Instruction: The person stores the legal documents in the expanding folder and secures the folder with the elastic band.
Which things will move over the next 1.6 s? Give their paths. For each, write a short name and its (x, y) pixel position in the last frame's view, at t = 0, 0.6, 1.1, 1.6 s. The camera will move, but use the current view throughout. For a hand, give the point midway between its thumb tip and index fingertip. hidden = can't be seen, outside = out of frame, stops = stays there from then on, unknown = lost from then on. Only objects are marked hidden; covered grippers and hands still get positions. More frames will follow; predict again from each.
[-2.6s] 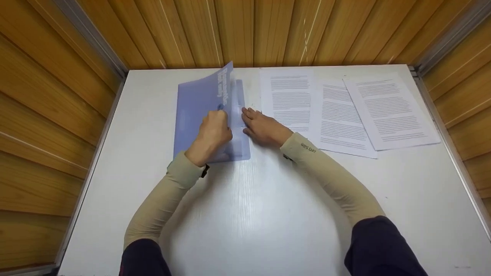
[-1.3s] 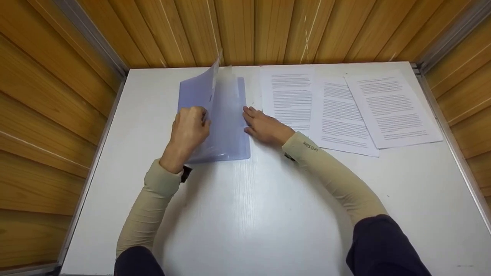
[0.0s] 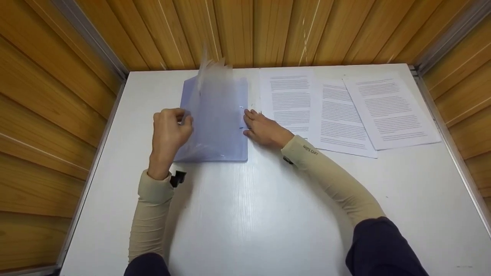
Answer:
left hand: (194, 117) (204, 120) stops

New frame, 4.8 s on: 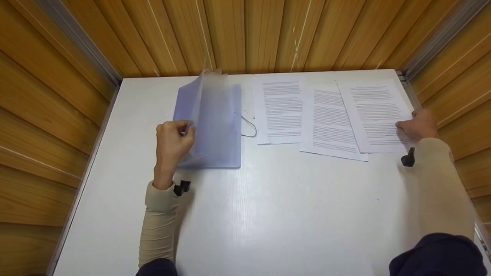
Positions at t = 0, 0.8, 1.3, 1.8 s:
printed white paper document: (377, 114) (373, 117) (369, 117) (368, 111)

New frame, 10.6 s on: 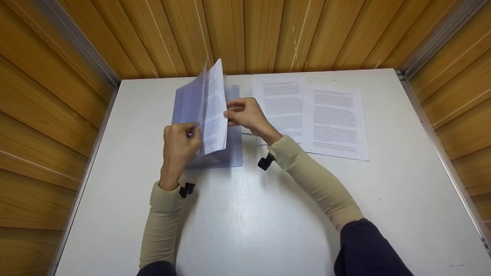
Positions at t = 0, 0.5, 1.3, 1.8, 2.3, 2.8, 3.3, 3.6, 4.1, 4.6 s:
right hand: (228, 113) (224, 113) (218, 116) (219, 116) (224, 117) (239, 116) (264, 109) (284, 104) (310, 101) (333, 102)

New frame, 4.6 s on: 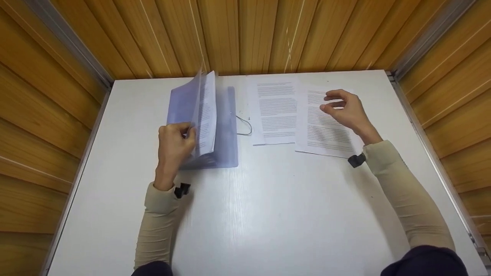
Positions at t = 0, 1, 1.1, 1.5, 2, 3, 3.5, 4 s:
right hand: (327, 103) (360, 117) (360, 118) (358, 125) (358, 128) (362, 126) stops

